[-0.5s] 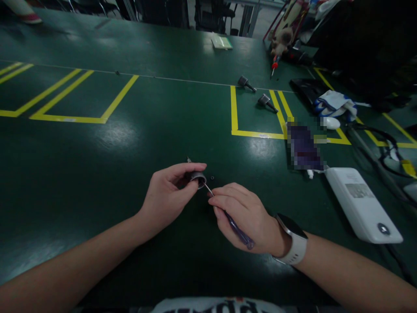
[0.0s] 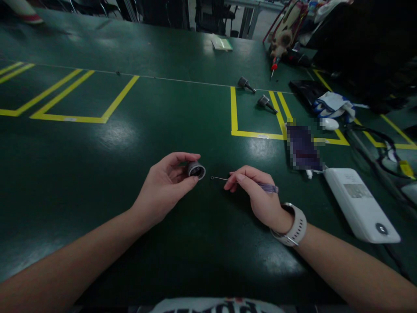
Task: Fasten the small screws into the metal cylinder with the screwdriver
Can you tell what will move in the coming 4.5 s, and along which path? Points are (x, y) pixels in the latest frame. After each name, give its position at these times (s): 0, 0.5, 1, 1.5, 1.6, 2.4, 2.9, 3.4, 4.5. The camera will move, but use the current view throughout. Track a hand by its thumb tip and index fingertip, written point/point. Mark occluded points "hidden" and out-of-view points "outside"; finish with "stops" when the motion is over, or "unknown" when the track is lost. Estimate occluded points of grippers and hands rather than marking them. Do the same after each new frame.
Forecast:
dark metal cylinder with shaft: (195, 170) (198, 169) (198, 169) (201, 176) (200, 176) (197, 172) (190, 176) (194, 184) (203, 174)
purple-handled screwdriver: (251, 184) (253, 195) (255, 210) (237, 208) (237, 210) (246, 191) (243, 193) (232, 201) (246, 176)
small ring-shaped fastener: (212, 177) (221, 187) (213, 175) hidden hidden hidden hidden hidden hidden
left hand: (200, 178)/(197, 159) (201, 177)/(197, 158) (202, 174)/(199, 159) (205, 179)/(206, 164) (204, 178)/(205, 167) (201, 181)/(207, 161) (201, 179)/(193, 168) (204, 179)/(197, 187) (207, 169)/(206, 176)
right hand: (236, 175)/(229, 186) (235, 186)/(235, 203) (240, 203)/(227, 205) (222, 203)/(212, 200) (221, 205)/(211, 201) (234, 186)/(222, 187) (225, 194)/(229, 194) (222, 204)/(213, 204) (239, 171)/(231, 176)

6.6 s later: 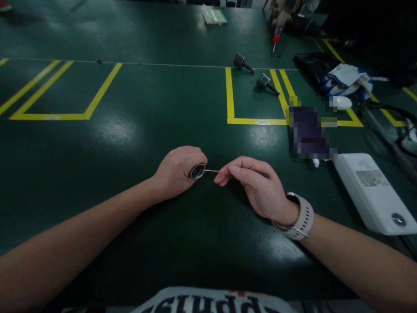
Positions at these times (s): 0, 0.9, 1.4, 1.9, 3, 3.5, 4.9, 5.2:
dark metal cylinder with shaft: (196, 171) (190, 164) (193, 166) (195, 170) (194, 168) stops
purple-handled screwdriver: (239, 173) (239, 178) (228, 183) (228, 190) (231, 181) (236, 174) (243, 178) (230, 189)
left hand: (201, 166)/(200, 173) (202, 163)/(194, 165) stops
right hand: (231, 169)/(223, 176) (229, 182)/(222, 180) (216, 190)/(212, 190) (217, 194)/(211, 195) (220, 186)/(213, 186) (227, 172)/(218, 175) (235, 176)/(229, 187) (220, 194)/(213, 199)

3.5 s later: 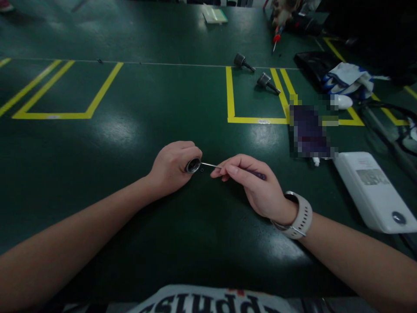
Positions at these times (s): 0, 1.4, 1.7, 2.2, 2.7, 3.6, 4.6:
dark metal cylinder with shaft: (193, 165) (195, 164) (194, 164) (195, 164) (193, 164) (191, 157) (182, 137)
purple-handled screwdriver: (236, 171) (243, 176) (230, 187) (232, 183) (235, 172) (243, 166) (228, 165)
left hand: (196, 161)/(196, 166) (198, 162)/(198, 163) (199, 162)/(198, 164) (199, 161)/(198, 165) (196, 160)/(197, 165) (192, 155)/(193, 157) (194, 141)/(185, 138)
right hand: (227, 170)/(219, 172) (235, 173)/(229, 185) (220, 191)/(213, 196) (221, 186)/(213, 190) (227, 170)/(217, 176) (239, 160)/(236, 171) (219, 170)/(210, 163)

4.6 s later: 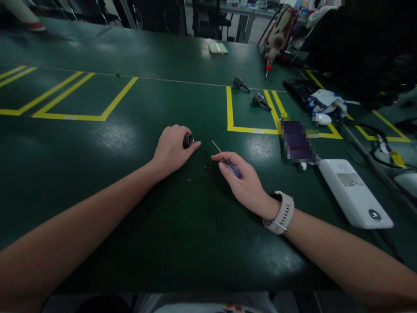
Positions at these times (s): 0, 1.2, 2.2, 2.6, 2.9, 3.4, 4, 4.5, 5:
dark metal cylinder with shaft: (188, 140) (163, 131) (197, 154) (201, 158) (203, 164) (207, 170) (204, 176) (202, 167) (206, 166)
purple-handled screwdriver: (228, 162) (184, 192) (254, 173) (253, 187) (254, 205) (250, 212) (241, 224) (254, 170) (254, 189)
small ring-shaped fastener: (210, 168) (210, 168) (210, 168) (210, 168) (210, 168) (210, 168) (210, 168) (210, 168) (225, 194)
small ring-shaped fastener: (206, 167) (206, 167) (206, 167) (227, 196) (227, 193) hidden hidden hidden hidden
left hand: (199, 143)/(191, 141) (167, 128)/(170, 125) (198, 159)/(202, 145) (202, 167)/(204, 147) (206, 172)/(206, 155) (212, 179)/(217, 164) (206, 178)/(215, 171) (208, 174)/(210, 160) (209, 173)/(208, 155)
right hand: (221, 166)/(213, 160) (193, 199)/(178, 202) (244, 174)/(246, 180) (239, 192)/(241, 198) (237, 206)/(238, 209) (230, 211)/(230, 212) (222, 215)/(222, 217) (248, 169)/(246, 177) (239, 188)/(239, 195)

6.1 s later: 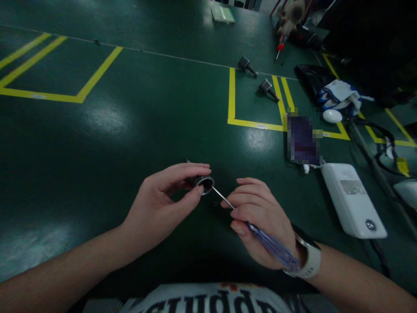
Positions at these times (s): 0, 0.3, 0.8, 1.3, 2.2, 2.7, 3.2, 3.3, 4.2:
dark metal cylinder with shaft: (204, 183) (205, 183) (205, 183) (201, 185) (199, 184) (192, 170) (193, 161) (189, 157) (199, 178)
purple-handled screwdriver: (251, 228) (246, 223) (244, 227) (243, 233) (238, 241) (255, 183) (248, 202) (243, 206) (246, 207)
left hand: (207, 188)/(212, 173) (209, 190)/(215, 176) (207, 191)/(215, 177) (207, 189)/(212, 176) (202, 185)/(211, 175) (200, 179)/(200, 157) (198, 169)/(192, 151) (195, 163)/(189, 148) (205, 178)/(205, 168)
right hand: (231, 223)/(228, 225) (227, 220)/(222, 221) (224, 222)/(220, 222) (223, 229)/(219, 227) (221, 227)/(219, 229) (245, 182)/(242, 190) (231, 204)/(232, 215) (228, 208)/(228, 215) (232, 213)/(223, 202)

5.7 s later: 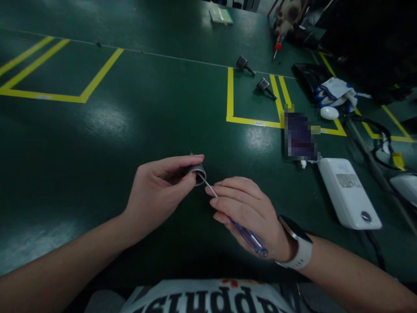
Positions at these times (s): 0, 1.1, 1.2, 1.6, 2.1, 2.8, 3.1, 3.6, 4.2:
dark metal cylinder with shaft: (197, 173) (188, 154) (191, 155) hidden hidden (164, 153) (174, 147) (179, 154) (179, 155)
purple-handled screwdriver: (233, 223) (242, 209) (244, 181) (266, 72) (255, 76) (212, 130) (208, 145) stops
left hand: (200, 172)/(206, 161) (191, 159)/(195, 146) (193, 161)/(197, 145) (228, 131)/(230, 123) (237, 147)/(236, 139) (180, 157)/(171, 152) (186, 146)/(178, 149) (188, 150)/(182, 156) (180, 149)/(181, 154)
right hand: (217, 215)/(208, 210) (230, 209)/(215, 202) (230, 184)/(219, 174) (259, 79)/(265, 66) (242, 79)/(249, 77) (201, 125)/(203, 130) (196, 148)/(197, 154) (201, 145)/(199, 155) (197, 147)/(197, 158)

